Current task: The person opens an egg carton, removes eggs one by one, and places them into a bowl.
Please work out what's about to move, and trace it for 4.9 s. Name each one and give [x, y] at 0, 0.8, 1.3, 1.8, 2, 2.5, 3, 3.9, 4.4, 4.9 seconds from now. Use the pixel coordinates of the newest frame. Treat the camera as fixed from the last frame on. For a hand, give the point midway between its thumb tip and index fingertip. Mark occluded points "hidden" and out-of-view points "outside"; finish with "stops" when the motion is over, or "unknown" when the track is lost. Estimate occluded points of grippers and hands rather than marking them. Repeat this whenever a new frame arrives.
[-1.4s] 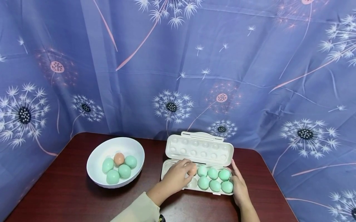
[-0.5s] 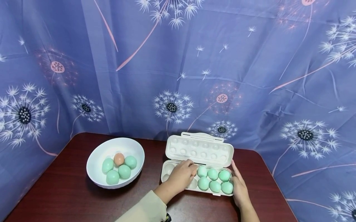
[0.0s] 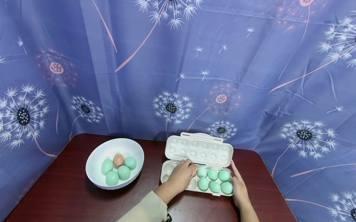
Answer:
brown egg: [192, 171] [193, 170] [192, 167] [182, 163] [179, 161] [169, 161] [154, 160] [129, 152] [130, 158] [132, 164]
left hand: [194, 174] [197, 172] [196, 169] [187, 164] [184, 162] [173, 161] [159, 160] [134, 151] [134, 157] [137, 162]

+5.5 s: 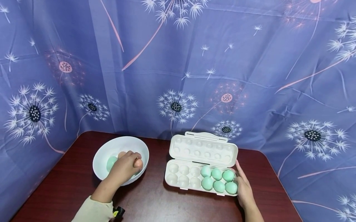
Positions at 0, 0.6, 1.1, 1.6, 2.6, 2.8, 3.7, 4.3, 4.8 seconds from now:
left hand: [142, 163] [140, 164] [140, 163] [142, 159] [158, 154] [163, 156] [186, 167] [200, 174] [209, 181]

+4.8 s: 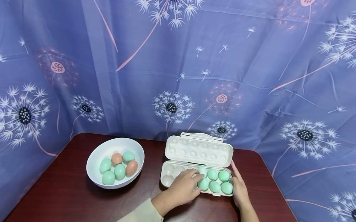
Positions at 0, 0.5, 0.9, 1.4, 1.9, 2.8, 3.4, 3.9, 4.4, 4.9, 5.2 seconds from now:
green egg: [204, 184] [205, 183] [205, 184] [205, 184] [204, 185] [205, 184] [202, 180] [195, 173] [183, 167] [171, 164] [163, 163]
left hand: [205, 182] [208, 182] [209, 184] [209, 184] [208, 184] [209, 184] [206, 179] [200, 173] [188, 168] [175, 164] [168, 164]

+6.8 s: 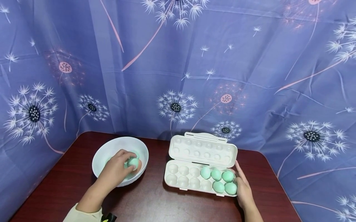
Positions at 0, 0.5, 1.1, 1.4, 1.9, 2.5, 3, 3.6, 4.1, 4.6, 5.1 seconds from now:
green egg: [133, 163] [132, 170] [132, 171] [133, 171] [133, 171] stops
left hand: [137, 161] [137, 170] [137, 173] [137, 171] [137, 171] [137, 171] [138, 169] [141, 161] [152, 162] [163, 164] [175, 165]

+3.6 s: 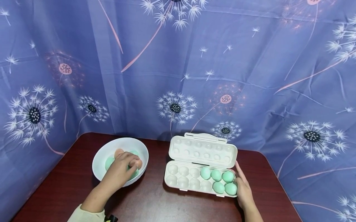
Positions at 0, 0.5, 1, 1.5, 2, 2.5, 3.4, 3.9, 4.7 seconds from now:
left hand: [141, 162] [152, 163] [163, 165] [175, 165] [188, 167] [199, 169] [214, 175] [211, 176] [210, 176]

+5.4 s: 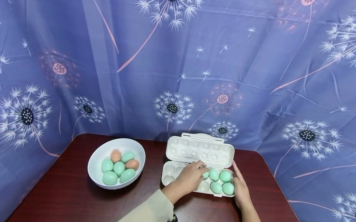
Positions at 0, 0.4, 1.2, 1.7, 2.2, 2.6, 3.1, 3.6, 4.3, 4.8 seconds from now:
green egg: [205, 174] [202, 171] [182, 165] [163, 161] [149, 161] [136, 160] [124, 161] [120, 167] [119, 168] [119, 170]
left hand: [208, 173] [205, 171] [186, 165] [166, 161] [153, 161] [140, 160] [127, 159] [124, 166] [122, 168] [122, 170]

